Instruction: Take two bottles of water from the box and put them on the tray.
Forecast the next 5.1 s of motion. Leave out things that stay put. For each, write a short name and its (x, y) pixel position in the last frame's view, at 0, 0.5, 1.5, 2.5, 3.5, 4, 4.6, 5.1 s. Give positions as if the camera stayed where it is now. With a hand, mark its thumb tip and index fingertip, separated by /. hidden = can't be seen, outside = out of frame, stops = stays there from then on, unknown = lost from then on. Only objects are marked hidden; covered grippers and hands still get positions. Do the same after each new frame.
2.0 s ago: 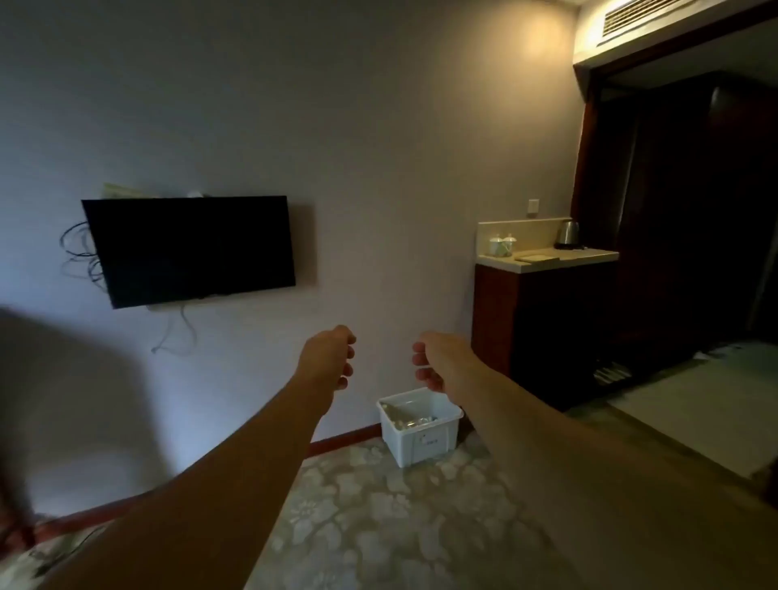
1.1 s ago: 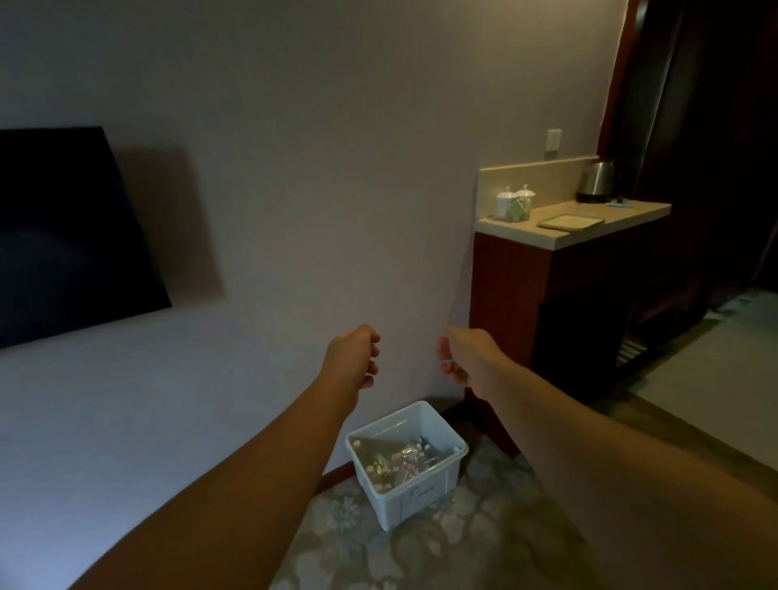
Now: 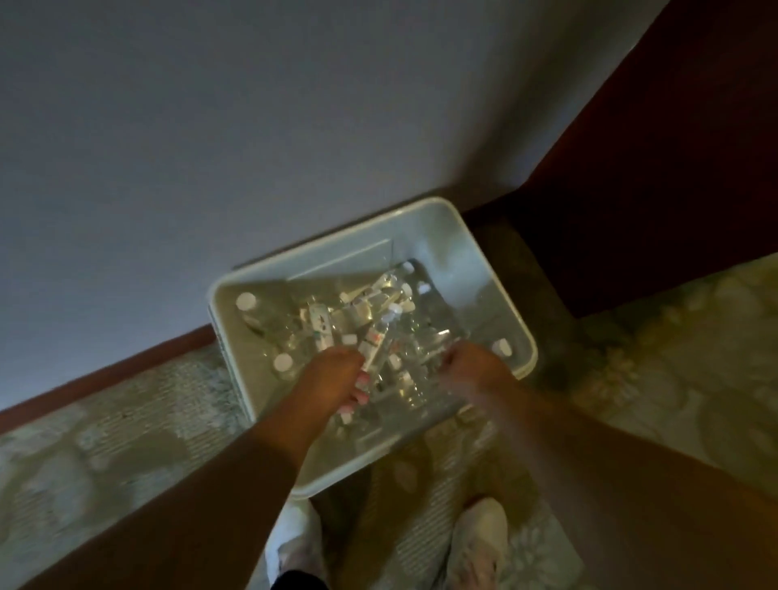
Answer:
left hand: (357, 357)/(365, 362) (393, 357)/(359, 333) (387, 273)/(394, 288) unknown
right hand: (437, 367)/(442, 376) (428, 352)/(429, 316) (428, 247)/(397, 269) unknown

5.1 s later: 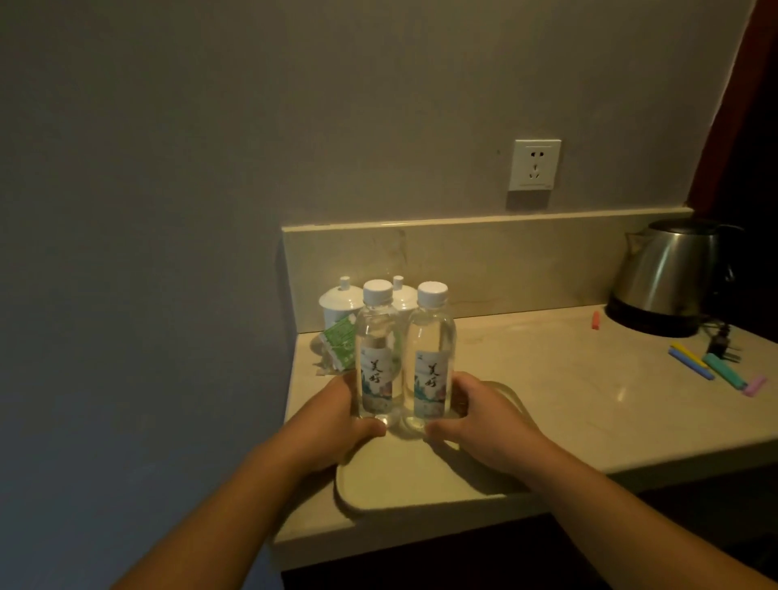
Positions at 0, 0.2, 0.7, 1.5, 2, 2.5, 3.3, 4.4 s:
clear water bottle with white cap: (378, 359) (369, 356) (370, 359) (344, 371) hidden hidden hidden hidden
left hand: (392, 425)/(393, 379) (381, 423)/(375, 367) (381, 426)/(375, 372) outside outside outside outside outside
right hand: (419, 426)/(425, 382) (407, 422)/(416, 380) (414, 420)/(423, 378) (26, 475)/(22, 496) outside outside outside outside

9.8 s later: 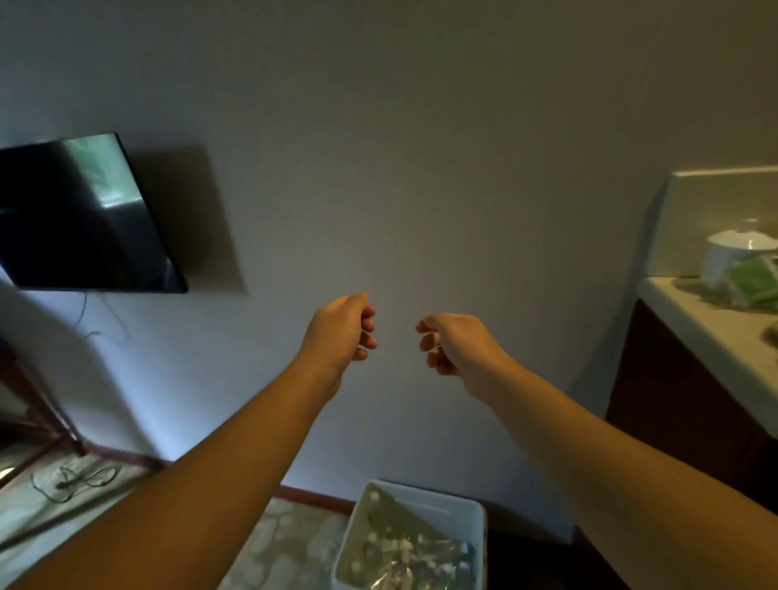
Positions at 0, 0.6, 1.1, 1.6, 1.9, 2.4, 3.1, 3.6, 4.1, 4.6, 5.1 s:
clear water bottle with white cap: hidden hidden hidden hidden (372, 550) (377, 481) (377, 352) (430, 315) outside outside outside
clear water bottle with white cap: hidden hidden hidden hidden (403, 585) (408, 513) (439, 407) (588, 443) outside outside outside
left hand: (363, 298)/(373, 316) (359, 337)/(365, 342) (380, 472)/(383, 477) (373, 550)/(383, 540) (385, 536)/(387, 529) (377, 452)/(378, 459) (378, 305)/(394, 306) (480, 196)/(487, 239) outside outside outside
right hand: (426, 322)/(417, 335) (391, 349)/(383, 355) (411, 484)/(405, 487) (384, 572)/(393, 580) (381, 569)/(390, 567) (406, 494)/(400, 495) (433, 358)/(427, 365) (544, 339)/(564, 338) outside outside outside

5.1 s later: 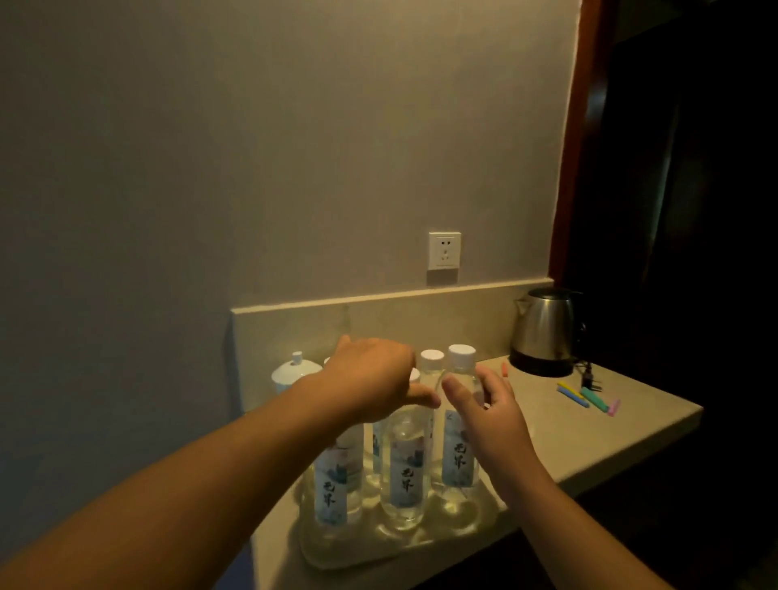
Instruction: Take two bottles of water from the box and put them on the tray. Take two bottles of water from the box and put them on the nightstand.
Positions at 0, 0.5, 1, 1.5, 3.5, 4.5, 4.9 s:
clear water bottle with white cap: (406, 453) (392, 450) stops
clear water bottle with white cap: (459, 428) (445, 443) stops
left hand: (443, 395)/(406, 377) (423, 402)/(394, 377) (414, 358)/(369, 371) (16, 443)/(0, 443) unknown
right hand: (447, 377)/(459, 367) (439, 413)/(450, 384) (467, 389)/(476, 376) (59, 484)/(52, 479) unknown

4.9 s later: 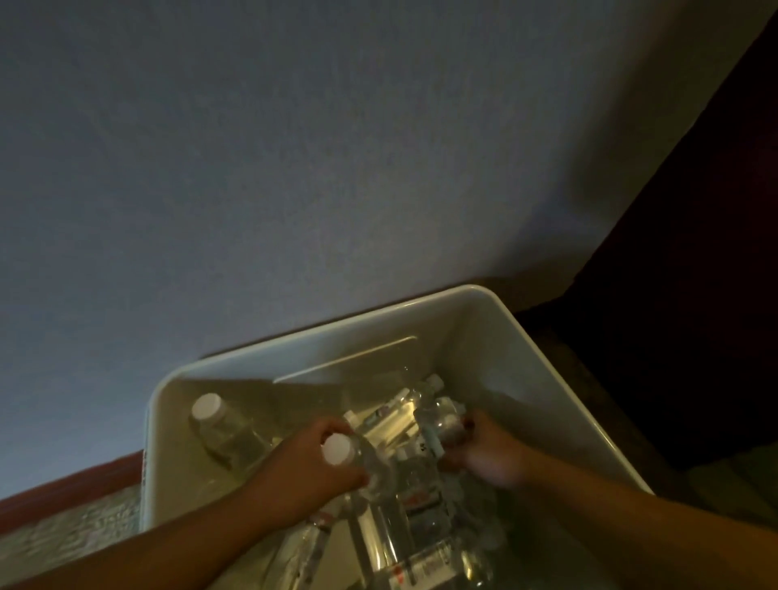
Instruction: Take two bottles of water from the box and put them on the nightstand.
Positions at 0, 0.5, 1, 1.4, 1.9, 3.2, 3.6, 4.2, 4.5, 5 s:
clear water bottle with white cap: (362, 471) (381, 421) (366, 403) (537, 214) hidden hidden hidden hidden hidden hidden
clear water bottle with white cap: hidden hidden (414, 417) (626, 250) hidden hidden hidden hidden hidden hidden
left hand: (371, 482)/(358, 434) (397, 446)/(378, 391) (383, 424)/(370, 382) (606, 213)/(537, 205) unknown
right hand: (441, 469)/(443, 432) (431, 471)/(422, 410) (408, 431)/(400, 390) (667, 151)/(528, 229) unknown

